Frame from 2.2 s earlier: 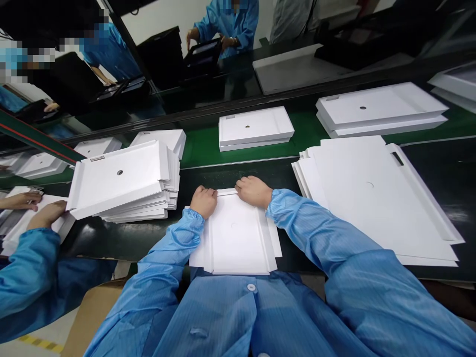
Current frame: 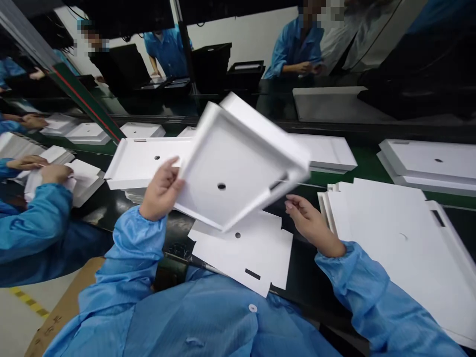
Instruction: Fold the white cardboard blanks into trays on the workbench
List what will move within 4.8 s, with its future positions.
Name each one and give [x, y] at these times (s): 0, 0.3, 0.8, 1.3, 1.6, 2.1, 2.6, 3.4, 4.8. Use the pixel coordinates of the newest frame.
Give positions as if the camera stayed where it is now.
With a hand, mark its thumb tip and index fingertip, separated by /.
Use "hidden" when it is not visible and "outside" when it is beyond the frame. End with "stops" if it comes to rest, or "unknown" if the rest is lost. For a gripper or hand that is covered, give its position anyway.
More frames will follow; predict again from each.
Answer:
white cardboard tray with round hole: [232, 171] [147, 137] [156, 156] [159, 152] stops
white cardboard blank with hole and slot: [240, 243] [243, 243] [246, 239] [250, 234] [263, 231] [262, 228] [261, 230] [262, 230] [259, 227]
left hand: [185, 181]/[178, 161] [136, 167]/[131, 161] [160, 176]/[152, 169] [232, 219]/[235, 210] [238, 208]/[243, 195] [233, 208]/[232, 210] [239, 234]/[241, 218] [243, 217]/[246, 219] [241, 212]/[242, 208]
right hand: [287, 204]/[284, 198] [270, 219]/[266, 216] [269, 225]/[267, 214] [271, 222]/[267, 213] [280, 213]/[274, 206] [276, 215]/[272, 217] [268, 232]/[274, 230] [263, 220]/[263, 222] [264, 212]/[263, 210]

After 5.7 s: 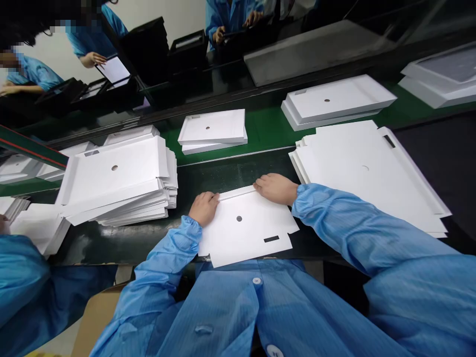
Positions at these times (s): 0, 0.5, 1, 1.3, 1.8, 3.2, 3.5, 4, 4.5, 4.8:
white cardboard blank with hole and slot: [241, 222] [242, 222] [243, 227] [244, 228] [244, 228] [242, 223] [245, 199] [243, 205] [237, 219] [231, 216]
left hand: [215, 201]/[218, 195] [213, 202]/[215, 199] [212, 208]/[213, 203] [213, 209]/[214, 204] [213, 209]/[213, 209] [208, 199]/[214, 198] [208, 199]/[196, 185] [222, 181]/[211, 174] [221, 186]/[225, 174] [215, 184]/[217, 177]
right hand: [258, 187]/[256, 187] [266, 189]/[266, 190] [227, 208]/[222, 201] [221, 205]/[220, 204] [221, 207]/[221, 206] [272, 193]/[271, 195] [289, 187]/[285, 185] [283, 218]/[274, 203] [255, 186]/[252, 164] [247, 183]/[244, 176]

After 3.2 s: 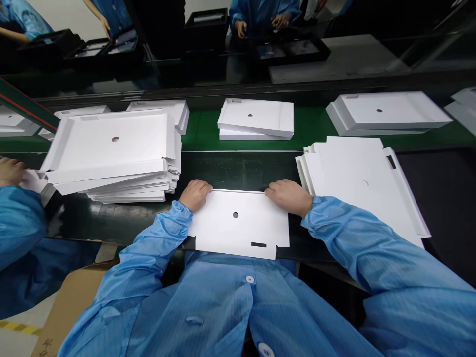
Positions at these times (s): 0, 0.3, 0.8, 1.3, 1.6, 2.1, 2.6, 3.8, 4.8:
white cardboard blank with hole and slot: [237, 218] [245, 195] [242, 201] [233, 213] [228, 210] [227, 214] [226, 215] [225, 213] [227, 210]
left hand: [207, 189]/[212, 190] [208, 190]/[197, 173] [224, 174]/[213, 165] [223, 178]/[228, 167] [217, 176]/[219, 169] [215, 191]/[216, 186] [222, 192]/[223, 185] [221, 179]/[221, 176] [215, 175]/[217, 174]
right hand: [272, 193]/[270, 195] [290, 189]/[285, 187] [280, 218]/[273, 203] [256, 184]/[257, 161] [248, 179]/[246, 173] [240, 193]/[243, 189] [234, 188]/[235, 187] [235, 179]/[233, 176] [237, 175]/[235, 174]

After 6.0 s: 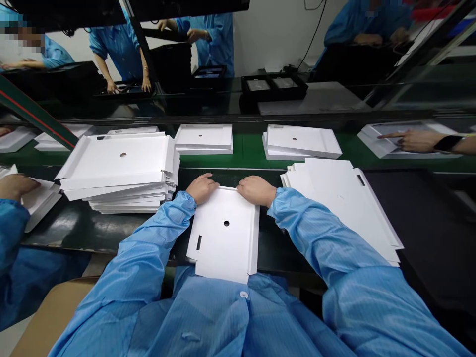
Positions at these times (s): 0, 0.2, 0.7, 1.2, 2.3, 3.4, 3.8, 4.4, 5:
white cardboard blank with hole and slot: [226, 226] [225, 225] [228, 219] [223, 225] [218, 238] [219, 238] [217, 241] stops
left hand: [211, 187]/[219, 185] [211, 186]/[220, 185] [211, 205]/[204, 189] [216, 201]/[215, 195] [212, 227]/[211, 225] [215, 213]/[220, 208] [220, 216]/[223, 208] [226, 223]/[226, 225] [225, 219]/[225, 216]
right hand: [240, 191]/[242, 192] [241, 193]/[244, 193] [264, 207]/[271, 214] [263, 223]/[271, 227] [246, 225]/[247, 222] [237, 209]/[232, 208] [233, 216]/[230, 209] [235, 223]/[235, 226] [236, 220]/[230, 212]

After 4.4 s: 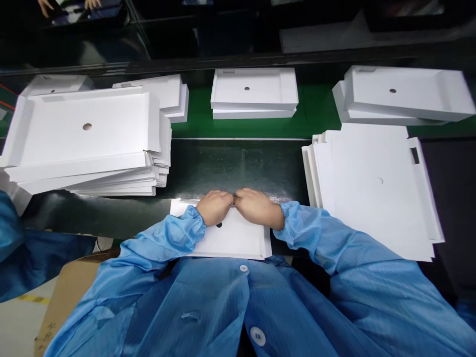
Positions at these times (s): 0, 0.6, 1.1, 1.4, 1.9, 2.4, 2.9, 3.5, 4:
white cardboard blank with hole and slot: [220, 227] [220, 226] [221, 225] [220, 221] [221, 219] [223, 217] [227, 217] [230, 221] [230, 223]
left hand: [228, 204]/[229, 206] [227, 199]/[228, 196] [220, 201]/[223, 194] [219, 197]/[223, 190] [221, 193]/[225, 187] [222, 192]/[226, 187] [218, 189]/[219, 179] [201, 192]/[208, 182] [200, 197]/[199, 198]
right hand: [239, 204]/[238, 207] [240, 201]/[233, 191] [240, 202]/[236, 198] [248, 195]/[241, 188] [247, 194]/[248, 197] [251, 192]/[251, 193] [230, 192]/[229, 182] [233, 196]/[233, 187] [218, 199]/[219, 201]

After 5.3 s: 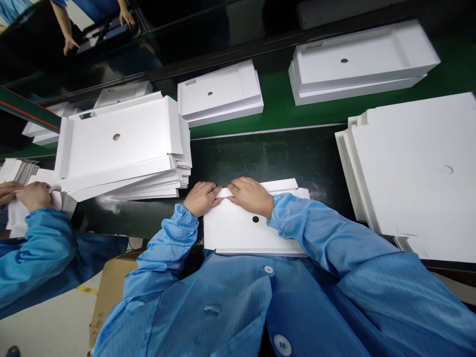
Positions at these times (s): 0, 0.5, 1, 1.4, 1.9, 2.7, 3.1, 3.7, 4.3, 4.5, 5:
white cardboard blank with hole and slot: [255, 220] [256, 220] [256, 218] [254, 218] [252, 216] [250, 215] [249, 215] [252, 213] [259, 218] [261, 222] [270, 187]
left hand: [223, 198]/[221, 189] [223, 197]/[222, 190] [220, 196]/[223, 193] [218, 191]/[222, 190] [219, 184]/[221, 186] [217, 186]/[220, 187] [215, 186]/[219, 187] [252, 185]/[253, 182] [264, 190]/[262, 193] [268, 193]/[264, 196] [231, 179]/[214, 156]
right hand: [228, 197]/[230, 190] [229, 197]/[231, 190] [238, 193]/[238, 188] [246, 190]/[246, 191] [245, 188]/[247, 192] [245, 189]/[244, 190] [255, 190]/[256, 188] [290, 186]/[289, 187] [274, 193]/[278, 193] [270, 195]/[277, 197] [306, 177]/[304, 176]

